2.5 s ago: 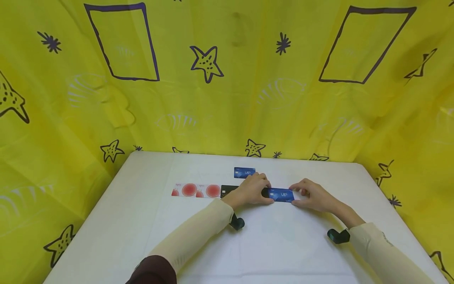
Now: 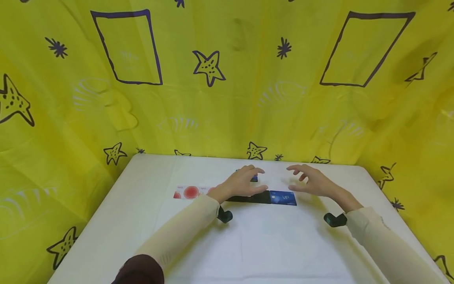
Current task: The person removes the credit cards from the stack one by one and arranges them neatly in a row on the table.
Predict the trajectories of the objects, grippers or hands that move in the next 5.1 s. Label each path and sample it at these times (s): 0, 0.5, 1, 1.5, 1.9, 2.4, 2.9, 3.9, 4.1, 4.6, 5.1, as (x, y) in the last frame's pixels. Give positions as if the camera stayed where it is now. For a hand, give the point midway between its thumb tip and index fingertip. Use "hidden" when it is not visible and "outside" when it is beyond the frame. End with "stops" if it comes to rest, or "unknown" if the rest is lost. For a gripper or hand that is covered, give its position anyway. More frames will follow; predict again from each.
left hand: (269, 180) (265, 180) (260, 179) (253, 177) (247, 176) (242, 174) (242, 175) stops
right hand: (292, 179) (290, 179) (284, 178) (274, 175) (265, 174) (261, 175) (259, 177) stops

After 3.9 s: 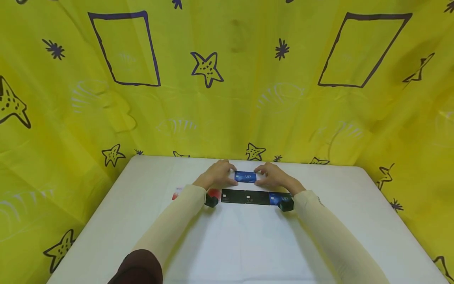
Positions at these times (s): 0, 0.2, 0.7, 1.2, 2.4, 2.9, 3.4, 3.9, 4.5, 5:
blue VIP credit card: (245, 177) (245, 177) (245, 178) (245, 177) (253, 179) (255, 180) (261, 180) (268, 181) (281, 184) (291, 189)
left hand: (241, 178) (241, 179) (241, 179) (241, 179) (248, 180) (250, 180) (255, 181) (262, 182) (272, 185) (283, 189)
right hand: (258, 179) (257, 179) (257, 179) (257, 180) (265, 181) (267, 181) (273, 182) (280, 184) (291, 186) (302, 190)

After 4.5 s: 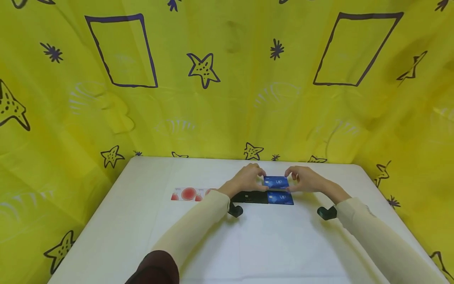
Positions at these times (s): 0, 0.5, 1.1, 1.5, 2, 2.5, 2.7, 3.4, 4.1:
blue VIP credit card: (276, 182) (286, 186) (294, 190) (298, 192) (303, 195) stops
left hand: (270, 184) (280, 188) (288, 192) (292, 194) (297, 197) stops
right hand: (289, 185) (300, 189) (308, 193) (312, 195) (317, 198) stops

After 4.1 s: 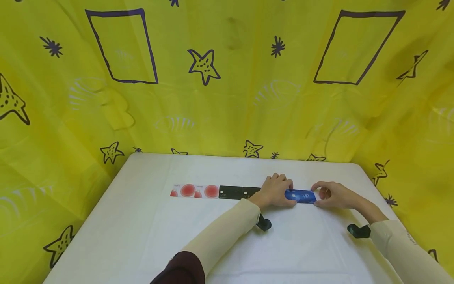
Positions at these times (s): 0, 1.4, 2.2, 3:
left hand: (298, 197) (298, 197) (299, 196) (286, 191)

